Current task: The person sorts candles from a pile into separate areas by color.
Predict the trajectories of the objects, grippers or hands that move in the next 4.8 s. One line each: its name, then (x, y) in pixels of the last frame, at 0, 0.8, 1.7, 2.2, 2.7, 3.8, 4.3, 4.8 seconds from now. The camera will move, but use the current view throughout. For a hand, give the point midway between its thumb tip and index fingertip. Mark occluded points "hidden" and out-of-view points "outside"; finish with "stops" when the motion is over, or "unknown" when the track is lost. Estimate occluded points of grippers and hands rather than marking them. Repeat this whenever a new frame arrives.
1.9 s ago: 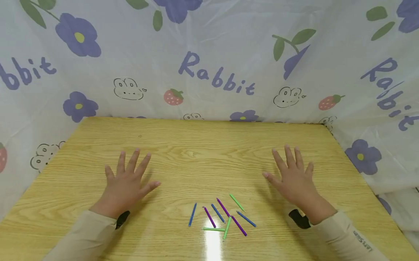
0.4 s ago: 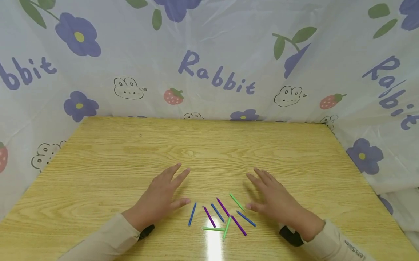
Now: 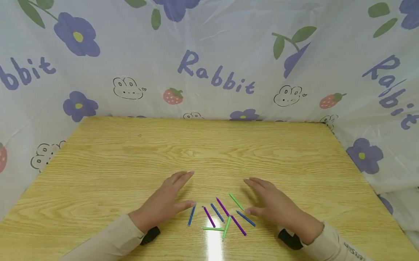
blue candle: (245, 218) (245, 218) (245, 218) (245, 218) (245, 216) (242, 185) (236, 172) (229, 162)
left hand: (189, 185) (193, 196) (192, 204) (191, 207) stops
right hand: (239, 193) (236, 201) (238, 212) (238, 216) (240, 217) (237, 186) (231, 172) (224, 162)

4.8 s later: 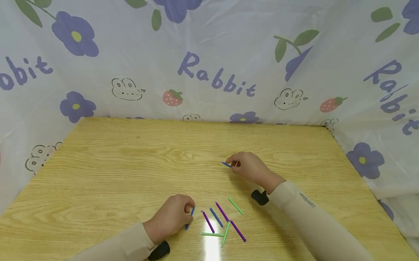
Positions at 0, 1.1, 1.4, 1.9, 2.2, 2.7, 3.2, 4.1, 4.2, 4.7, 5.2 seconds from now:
blue candle: (228, 166) (220, 150) (220, 148) (218, 148) stops
right hand: (223, 166) (216, 150) (215, 148) (214, 148) (211, 149) (211, 149) (211, 149) (212, 146) (212, 146) (214, 155) (215, 168)

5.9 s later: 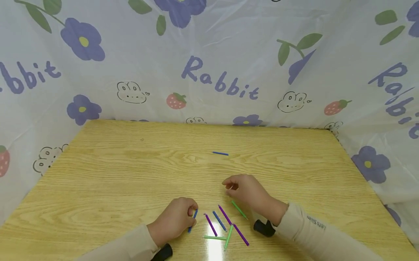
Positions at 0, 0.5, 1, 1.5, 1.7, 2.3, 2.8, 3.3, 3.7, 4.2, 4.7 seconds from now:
blue candle: (193, 220) (194, 216) (193, 216) (193, 215) (194, 215) (192, 211) (190, 206) (188, 201) (189, 193) (192, 182) (196, 173)
left hand: (191, 215) (189, 215) (188, 215) (189, 214) (189, 214) (187, 211) (185, 206) (184, 198) (186, 189) (187, 176) (192, 168)
right hand: (218, 188) (216, 197) (214, 205) (212, 213) (211, 216) stops

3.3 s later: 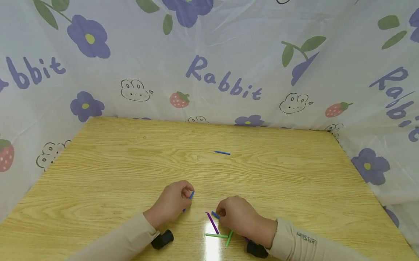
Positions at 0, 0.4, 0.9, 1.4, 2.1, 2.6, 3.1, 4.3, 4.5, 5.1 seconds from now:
blue candle: (190, 199) (192, 191) (194, 180) (198, 172) (203, 161) (206, 156) (210, 154) (216, 152) (217, 153) (219, 155)
left hand: (186, 196) (188, 187) (190, 175) (194, 166) (199, 157) (203, 153) (208, 151) (210, 152) stops

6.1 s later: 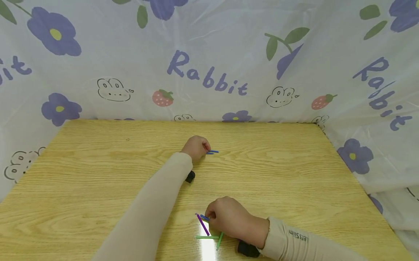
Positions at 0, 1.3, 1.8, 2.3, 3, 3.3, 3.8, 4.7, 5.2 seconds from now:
blue candle: (206, 218) (209, 219) (210, 216) (211, 214) (216, 212) (216, 207) (220, 199) (217, 182) (216, 173)
left hand: (202, 151) (193, 163) (191, 182) (196, 202) (196, 218) stops
right hand: (204, 218) (205, 219) (205, 217) (208, 216) (211, 212) (214, 208) (216, 200) (213, 182) (212, 172)

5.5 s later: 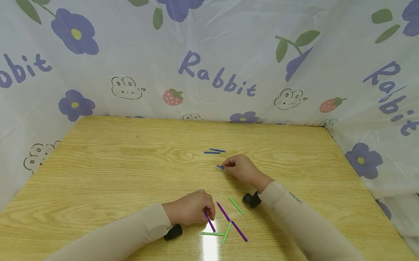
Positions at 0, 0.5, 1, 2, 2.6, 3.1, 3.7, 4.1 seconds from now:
blue candle: (222, 167) (220, 164) (217, 160) (213, 156) stops
right hand: (218, 167) (215, 163) (212, 160) (208, 156) (208, 155) (208, 155) (211, 153) (215, 154)

